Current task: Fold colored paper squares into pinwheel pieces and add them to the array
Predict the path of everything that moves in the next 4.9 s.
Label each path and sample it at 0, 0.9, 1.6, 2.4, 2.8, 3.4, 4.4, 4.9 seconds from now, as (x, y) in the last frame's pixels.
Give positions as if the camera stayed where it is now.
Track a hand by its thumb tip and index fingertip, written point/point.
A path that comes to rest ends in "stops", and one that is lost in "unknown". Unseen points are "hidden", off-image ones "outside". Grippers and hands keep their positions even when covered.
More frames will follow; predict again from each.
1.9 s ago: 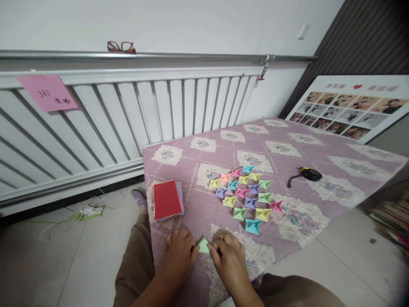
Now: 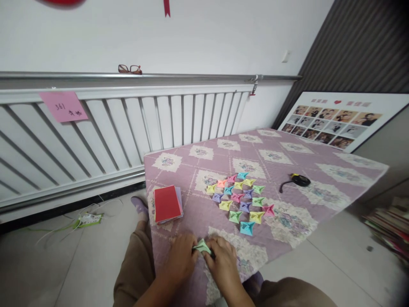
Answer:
left hand: (194, 251)/(197, 246) (198, 253)/(198, 254) (202, 249)/(199, 255) (203, 250)/(204, 245) unknown
right hand: (208, 249)/(205, 247) (206, 250)/(207, 258) (204, 244)/(208, 256) (205, 248)/(206, 252) (204, 250)/(206, 250) (205, 249)/(205, 247) (207, 253)/(203, 250) (211, 251)/(208, 255)

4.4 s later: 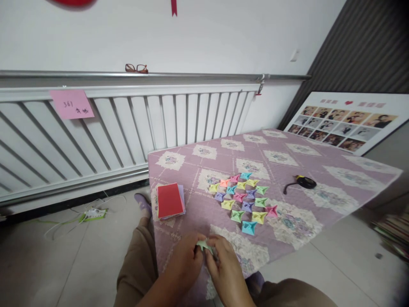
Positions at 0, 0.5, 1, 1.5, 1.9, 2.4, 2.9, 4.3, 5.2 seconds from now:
light green folded paper: (204, 246) (207, 246) (207, 243) (208, 261) (208, 267) (208, 256) (207, 253) stops
left hand: (199, 249)/(208, 243) (198, 252)/(207, 238) (201, 255)/(209, 252) (202, 261)/(206, 263) (198, 265)/(204, 266) (197, 269)/(205, 264) (203, 254)/(202, 257) (207, 261)/(208, 269) (209, 256)/(209, 262)
right hand: (209, 250)/(204, 246) (212, 248)/(209, 251) (213, 249)/(210, 253) (212, 254)/(209, 259) (220, 269)/(204, 269) (214, 267)/(205, 270) (209, 249)/(210, 257) (211, 240)/(211, 254) (210, 253)/(209, 251)

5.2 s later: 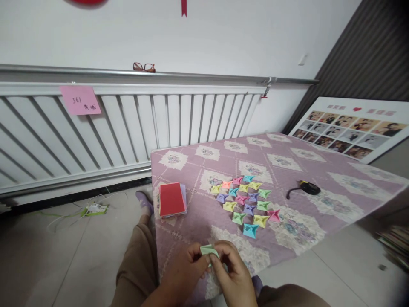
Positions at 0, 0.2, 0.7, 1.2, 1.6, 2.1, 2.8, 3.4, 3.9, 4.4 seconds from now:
left hand: (210, 256)/(210, 262) (210, 257)/(210, 263) (205, 250)/(209, 260) (205, 242)/(208, 261) (205, 243)/(205, 264) (208, 254)/(210, 253) (207, 254)/(204, 258) (208, 255)/(204, 262) (206, 255)/(203, 264) (207, 256)/(203, 259)
right hand: (212, 254)/(211, 251) (211, 251)/(212, 258) (215, 256)/(208, 259) (213, 258)/(206, 256) (212, 251)/(212, 254) (214, 249)/(214, 258) (216, 251)/(217, 264) (214, 252)/(219, 267) (211, 255)/(213, 264) (210, 252)/(209, 260)

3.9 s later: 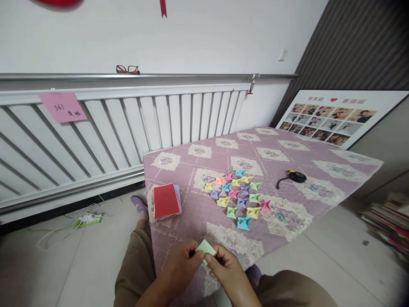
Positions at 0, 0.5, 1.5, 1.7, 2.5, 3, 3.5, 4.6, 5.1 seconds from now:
light green folded paper: (206, 249) (204, 247) (202, 248) (200, 247) (203, 251) (204, 250) (204, 250) (204, 256) (204, 259)
left hand: (201, 252)/(199, 261) (202, 253)/(198, 256) (205, 254)/(208, 255) (204, 253)/(208, 253) (198, 253)/(203, 247) (196, 252)/(201, 253) (196, 251)/(201, 253) (197, 254)/(200, 260) (200, 253)/(201, 260)
right hand: (205, 251)/(208, 260) (203, 249)/(205, 257) (205, 254)/(201, 242) (205, 253)/(200, 244) (206, 254)/(203, 255) (210, 254)/(207, 252) (209, 253)/(207, 257) (207, 253)/(206, 263) (208, 251)/(211, 266)

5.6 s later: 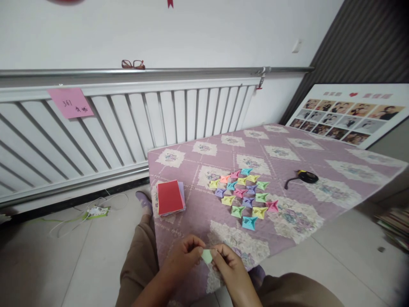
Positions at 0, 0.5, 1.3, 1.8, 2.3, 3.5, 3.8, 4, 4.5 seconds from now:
light green folded paper: (207, 256) (208, 253) (207, 253) (208, 255) (208, 248) (204, 250) (201, 250) (198, 250) (197, 250)
left hand: (203, 250)/(204, 249) (204, 245)/(205, 249) (201, 251)/(201, 247) (201, 251)/(203, 255) (202, 241)/(199, 245) (189, 252)/(195, 251) stops
right hand: (212, 247)/(211, 255) (213, 247)/(209, 250) (212, 254)/(210, 260) (211, 253)/(213, 263) (215, 246)/(214, 250) (214, 251)/(209, 249) (207, 251)/(202, 247) (207, 251)/(200, 250) (205, 246)/(200, 251)

